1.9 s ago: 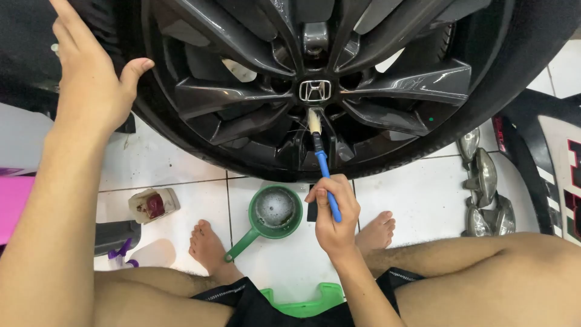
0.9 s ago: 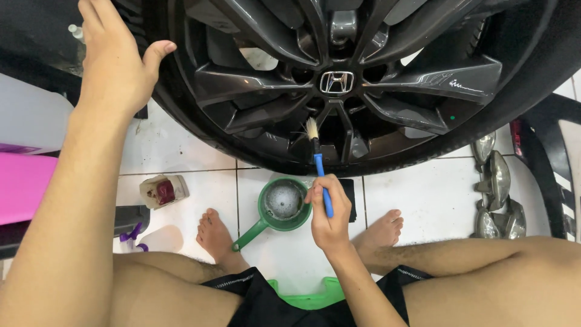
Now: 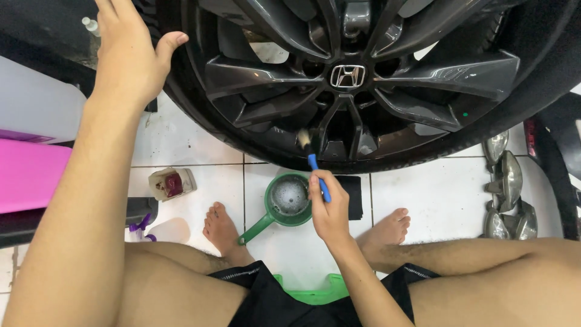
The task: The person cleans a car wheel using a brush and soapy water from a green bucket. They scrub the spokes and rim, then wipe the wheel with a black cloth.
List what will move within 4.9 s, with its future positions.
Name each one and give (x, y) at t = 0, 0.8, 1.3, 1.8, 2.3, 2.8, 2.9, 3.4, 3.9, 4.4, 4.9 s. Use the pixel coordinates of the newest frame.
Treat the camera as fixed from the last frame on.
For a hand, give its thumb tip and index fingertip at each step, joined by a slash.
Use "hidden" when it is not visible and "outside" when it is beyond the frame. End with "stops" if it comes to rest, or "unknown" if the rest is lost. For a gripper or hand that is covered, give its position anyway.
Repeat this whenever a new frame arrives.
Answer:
blue-handled detailing brush: (314, 164) (304, 158) (289, 156) (284, 157) (271, 167) (262, 165) (264, 162) (250, 162) (248, 148) (253, 142) (243, 146)
right hand: (314, 179)/(307, 184) (301, 170)/(295, 176) (286, 172)/(281, 176) (286, 170)/(281, 179) (270, 183)/(265, 187) (259, 184)/(256, 187) (262, 179)/(259, 182) (249, 178)/(246, 181) (245, 164)/(242, 164) (245, 163)/(242, 161) (238, 167)/(234, 168)

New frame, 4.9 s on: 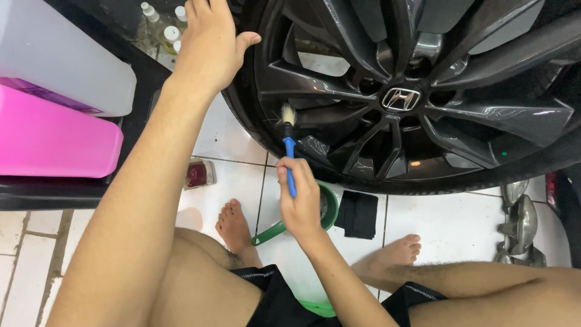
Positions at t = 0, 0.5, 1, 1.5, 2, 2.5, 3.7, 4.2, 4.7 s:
blue-handled detailing brush: (290, 150) (335, 143) (394, 148) (388, 156) (382, 155) (401, 153) (378, 147) (384, 145) (386, 151)
right hand: (283, 169)/(276, 170) (332, 157)/(323, 156) (398, 161)/(386, 159) (386, 170)/(376, 166) (378, 168)/(369, 168) (398, 170)/(385, 171) (370, 157)/(362, 162) (378, 154)/(366, 161) (381, 163)/(372, 169)

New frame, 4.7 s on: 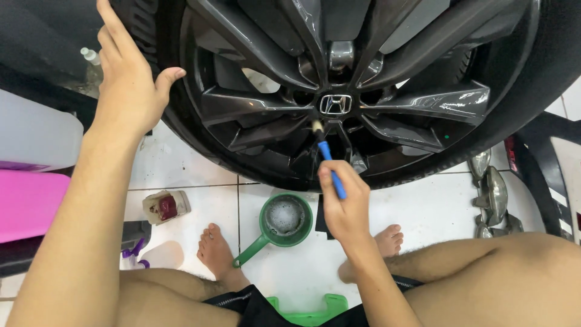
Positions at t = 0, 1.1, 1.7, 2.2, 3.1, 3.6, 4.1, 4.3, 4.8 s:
blue-handled detailing brush: (328, 157) (359, 153) (378, 152) (396, 149) (442, 168) (431, 168) (422, 160) (448, 161) (402, 139)
left hand: (178, 67)/(101, 0) (178, 66)/outside (177, 68)/outside (177, 69)/outside (174, 72)/(106, 10) (167, 69)/(119, 48) unknown
right hand: (324, 169)/(319, 176) (356, 161)/(350, 178) (382, 157)/(372, 174) (407, 161)/(393, 170) (452, 184)/(431, 190) (442, 188)/(423, 193) (441, 175)/(422, 188) (453, 169)/(431, 177) (402, 156)/(385, 166)

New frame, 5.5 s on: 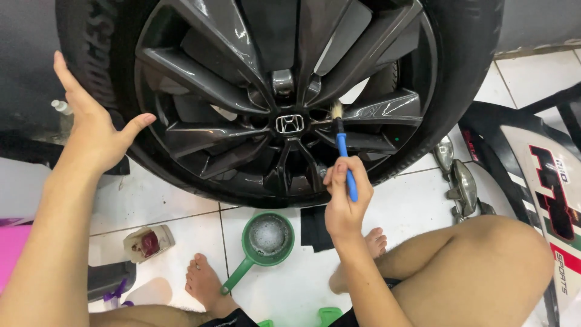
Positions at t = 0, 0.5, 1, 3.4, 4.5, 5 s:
blue-handled detailing brush: (343, 149) (323, 148) (334, 149) (442, 135) (442, 72) (390, 110)
right hand: (341, 164)/(330, 175) (322, 160)/(312, 173) (334, 162)/(325, 174) (435, 139)/(426, 147) (428, 95)/(411, 107) (391, 122)/(381, 130)

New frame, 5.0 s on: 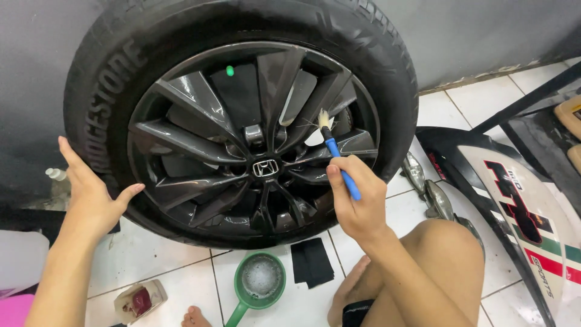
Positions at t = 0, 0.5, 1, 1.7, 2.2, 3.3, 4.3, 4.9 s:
blue-handled detailing brush: (336, 153) (373, 130) (363, 120) (331, 132) (288, 180) (308, 145) (354, 119) (294, 112)
right hand: (338, 163)/(333, 169) (362, 144)/(355, 149) (357, 142)/(349, 147) (324, 148)/(318, 152) (284, 194)/(282, 197) (305, 156)/(302, 170) (354, 132)/(345, 136) (285, 142)/(281, 143)

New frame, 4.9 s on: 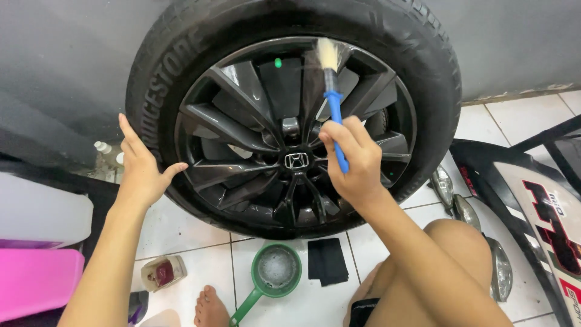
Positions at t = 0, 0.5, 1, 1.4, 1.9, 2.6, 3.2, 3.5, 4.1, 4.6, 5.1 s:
blue-handled detailing brush: (335, 105) (321, 124) (290, 168) (281, 146) (271, 112) (297, 105) (258, 123) (252, 131) (280, 138) (291, 150) (259, 120)
right hand: (323, 134)/(318, 135) (312, 153)/(309, 154) (285, 184)/(284, 187) (275, 157)/(271, 164) (271, 129)/(262, 138) (299, 115)/(289, 123) (262, 139)/(255, 148) (251, 149)/(247, 154) (282, 149)/(276, 161) (288, 150)/(283, 161) (256, 147)/(251, 150)

